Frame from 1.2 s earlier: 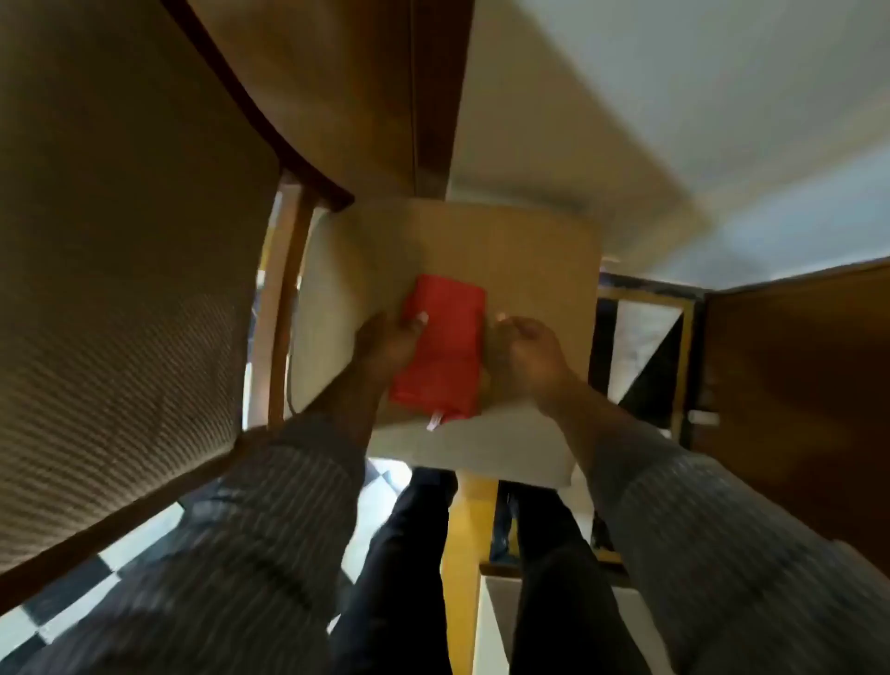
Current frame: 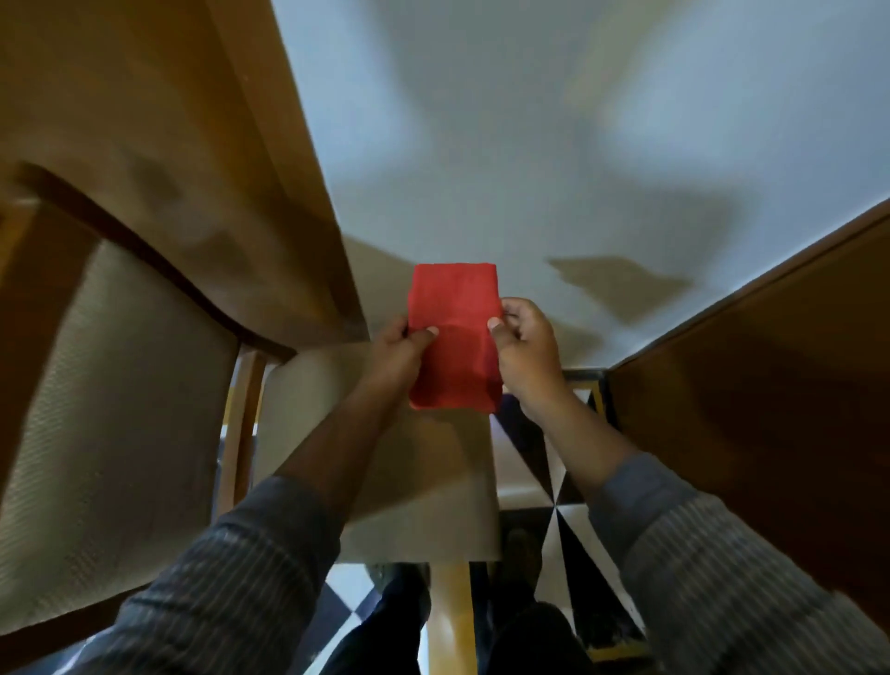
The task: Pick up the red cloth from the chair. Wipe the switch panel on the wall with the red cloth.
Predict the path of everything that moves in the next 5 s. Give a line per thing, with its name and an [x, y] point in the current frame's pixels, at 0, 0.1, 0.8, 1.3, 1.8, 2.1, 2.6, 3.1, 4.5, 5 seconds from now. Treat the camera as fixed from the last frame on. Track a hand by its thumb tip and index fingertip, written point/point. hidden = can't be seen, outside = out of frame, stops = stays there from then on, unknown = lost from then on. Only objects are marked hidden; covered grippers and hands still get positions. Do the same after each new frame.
red cloth: [455, 337] [485, 311] outside outside outside outside outside outside outside outside
left hand: [431, 333]/[430, 321] [460, 309]/[458, 296] outside outside outside unknown
right hand: [493, 317]/[489, 305] [529, 293]/[525, 279] outside outside outside outside outside outside outside outside

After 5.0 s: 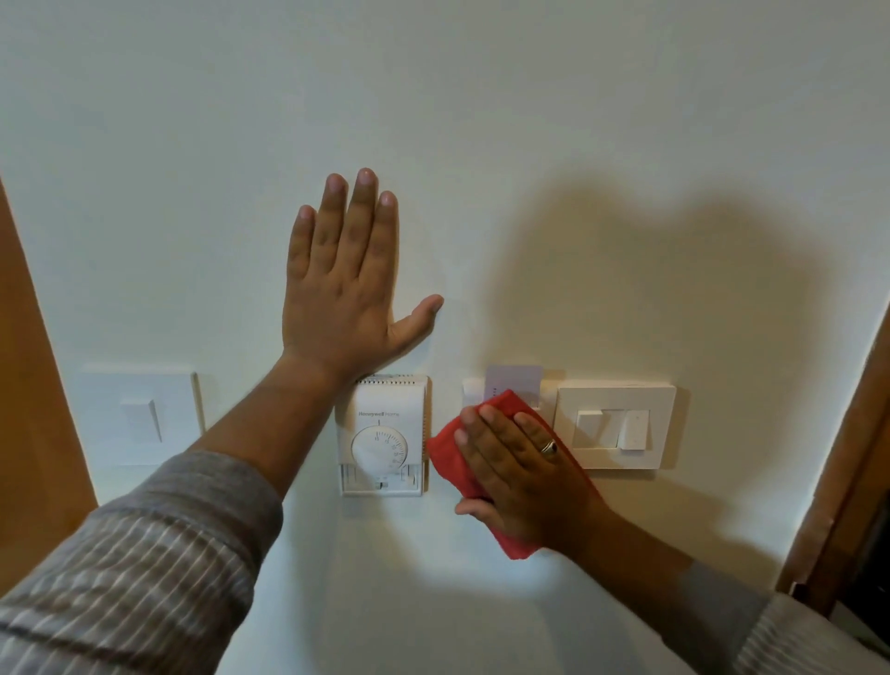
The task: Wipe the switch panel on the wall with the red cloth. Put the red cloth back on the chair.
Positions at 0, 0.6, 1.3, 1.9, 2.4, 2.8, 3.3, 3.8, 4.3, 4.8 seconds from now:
red cloth: [463, 470] [483, 479] [468, 471] [486, 492] [490, 481] [481, 483] [499, 497] [497, 512] outside outside
left hand: [430, 285]/[376, 189] [431, 286]/[370, 187] [437, 291]/[373, 189] [435, 290]/[372, 188] [438, 291]/[376, 190] [433, 289]/[367, 188] [435, 294]/[372, 191] [434, 292]/[370, 201] [327, 635]/[361, 610] outside
right hand: [454, 494]/[460, 421] [473, 497]/[486, 423] [465, 506]/[461, 426] [485, 513]/[473, 443] [478, 501]/[485, 423] [472, 504]/[474, 428] [501, 489]/[502, 432] [519, 449]/[535, 427] [347, 555]/[362, 533] outside

